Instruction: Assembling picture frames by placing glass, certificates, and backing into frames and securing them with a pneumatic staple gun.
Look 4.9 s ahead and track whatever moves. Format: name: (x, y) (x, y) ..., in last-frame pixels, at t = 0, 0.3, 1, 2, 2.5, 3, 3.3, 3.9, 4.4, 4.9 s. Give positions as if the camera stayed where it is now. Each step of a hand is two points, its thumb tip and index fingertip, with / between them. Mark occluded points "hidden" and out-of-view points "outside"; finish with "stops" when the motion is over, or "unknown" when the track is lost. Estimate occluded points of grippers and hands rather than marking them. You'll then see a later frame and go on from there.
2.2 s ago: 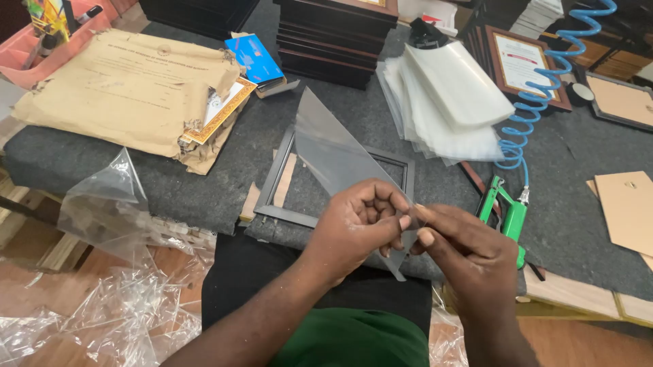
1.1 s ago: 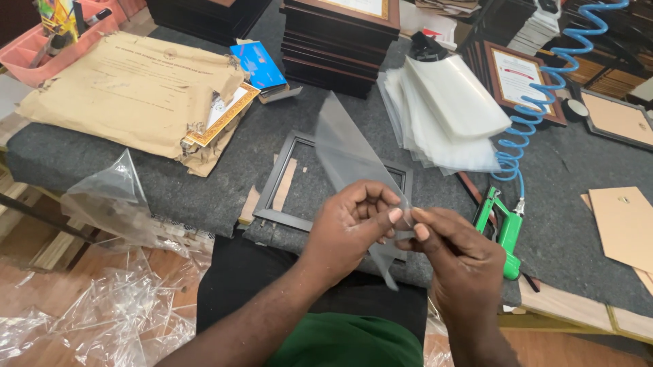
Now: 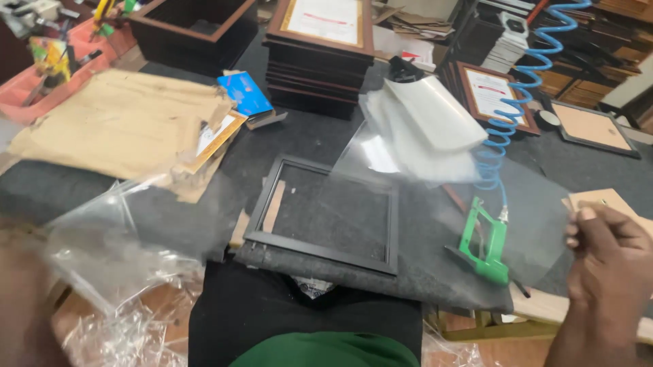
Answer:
clear acrylic sheet: (449, 209) (464, 204) (306, 201) (391, 206) (378, 208) (392, 208) (386, 208) (388, 205) (389, 205) (391, 210)
left hand: (59, 225)/(55, 216) (150, 212)/(157, 197) (386, 241)/(391, 240) (377, 282)/(376, 280) (379, 286)/(377, 283) (381, 295)/(380, 288) (381, 291)/(379, 287) (379, 291)/(376, 284) stops
right hand: (580, 215)/(581, 218) (556, 202)/(554, 200) (401, 239)/(406, 231) (395, 287)/(396, 276) (395, 284)/(396, 277) (395, 292)/(401, 282) (393, 289)/(397, 281) (392, 288)/(397, 278) (396, 290)/(397, 279) (393, 292)/(392, 284)

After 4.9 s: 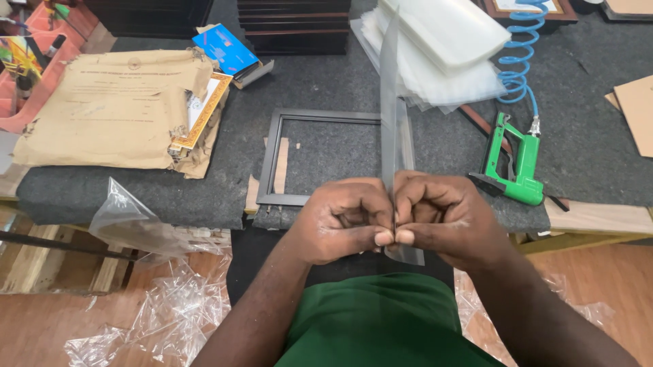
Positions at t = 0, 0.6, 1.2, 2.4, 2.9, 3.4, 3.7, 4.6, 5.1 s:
clear acrylic sheet: (393, 143) (393, 158) (393, 161) (394, 155) (398, 182) (370, 161) (368, 169) (384, 194) (394, 187)
thin clear protective film: hidden hidden hidden hidden hidden hidden (389, 175) (385, 181) (398, 185)
left hand: (386, 236)/(383, 229) (389, 240)/(385, 234) (391, 246)/(389, 237) (400, 209)/(403, 215) (384, 191)/(388, 201) (386, 190)/(381, 194) (364, 173)/(356, 177) (360, 190)/(356, 189) (365, 202)/(362, 198)
right hand: (406, 236)/(404, 227) (408, 219)/(408, 212) (409, 230)/(413, 220) (409, 204)/(394, 178) (402, 201)/(402, 177) (401, 181)/(401, 185) (410, 162)/(408, 167) (397, 179)/(393, 175) (399, 169)/(399, 155)

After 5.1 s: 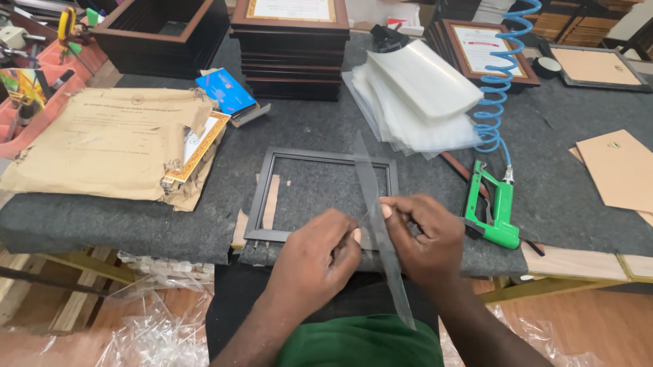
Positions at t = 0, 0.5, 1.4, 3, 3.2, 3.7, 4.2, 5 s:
clear acrylic sheet: (380, 226) (401, 204) (351, 190) (222, 177) (238, 177) (342, 232) (334, 205) (326, 208)
thin clear protective film: (384, 224) (412, 235) (418, 197) hidden hidden hidden hidden hidden
left hand: (354, 239)/(351, 235) (330, 224)/(329, 220) (254, 171)/(259, 179) (227, 80)/(223, 86) (244, 71)/(237, 79) (256, 202)/(256, 203) (233, 220)/(237, 214) (257, 232)/(259, 227)
right hand: (384, 209)/(385, 198) (417, 189)/(410, 188) (480, 181)/(486, 173) (608, 236)/(594, 240) (554, 242)/(539, 249) (424, 210)/(406, 238) (429, 176)/(420, 170) (394, 200)/(392, 198)

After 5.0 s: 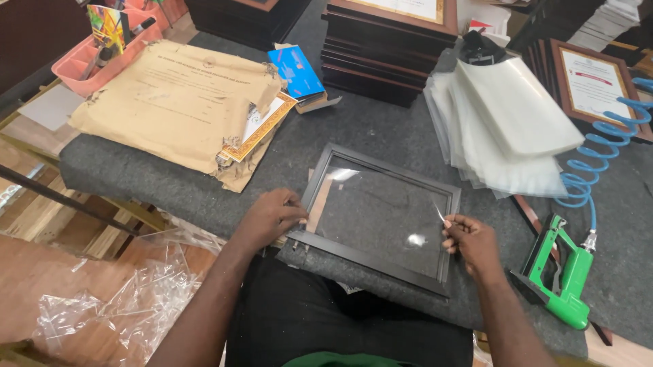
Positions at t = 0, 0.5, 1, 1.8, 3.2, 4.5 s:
left hand: (300, 222)/(305, 217) (306, 232)/(307, 225) (309, 225)/(307, 219) (310, 230)/(318, 221) (338, 213)/(340, 194) (335, 213)/(338, 197)
right hand: (448, 223)/(445, 219) (446, 222)/(444, 221) (444, 222)/(454, 214) (443, 238)/(454, 223) (423, 241)/(445, 217) (441, 231)/(453, 223)

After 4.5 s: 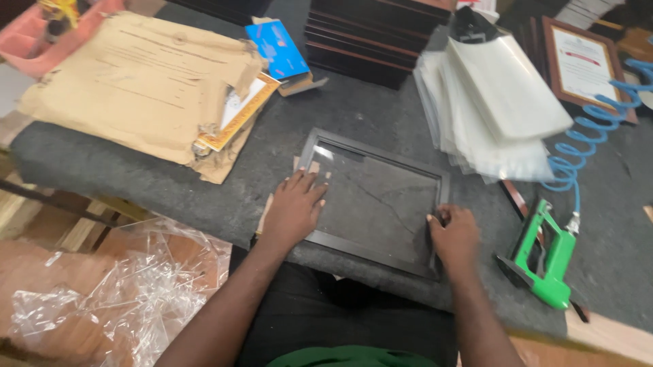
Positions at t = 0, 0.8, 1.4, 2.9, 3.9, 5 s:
left hand: (321, 203)/(324, 186) (320, 200)/(324, 182) (322, 202)/(324, 184) (301, 196)/(309, 183) stops
right hand: (430, 218)/(442, 209) (419, 234)/(431, 215) (418, 232)/(428, 214) (442, 195)/(449, 189) (450, 162)/(449, 174) (444, 169)/(438, 166)

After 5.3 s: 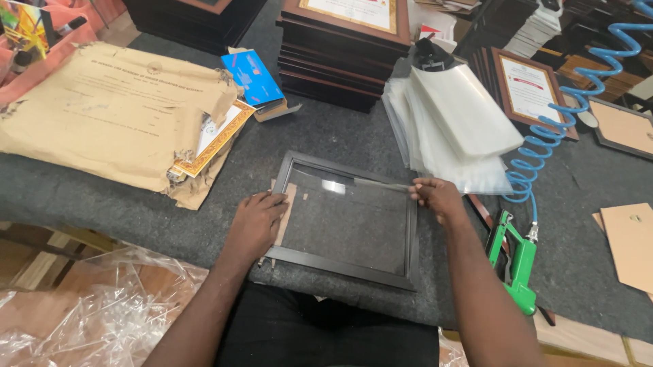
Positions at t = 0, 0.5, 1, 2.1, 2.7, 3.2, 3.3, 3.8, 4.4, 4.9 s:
right hand: (417, 187)/(414, 182) (394, 236)/(406, 219) (385, 240)/(398, 218) (406, 210)/(410, 205) (419, 212)/(421, 205) (416, 211)/(419, 215) (413, 211)/(417, 212) (403, 216)/(413, 208) (396, 199)/(403, 191) (229, 133)/(234, 132)

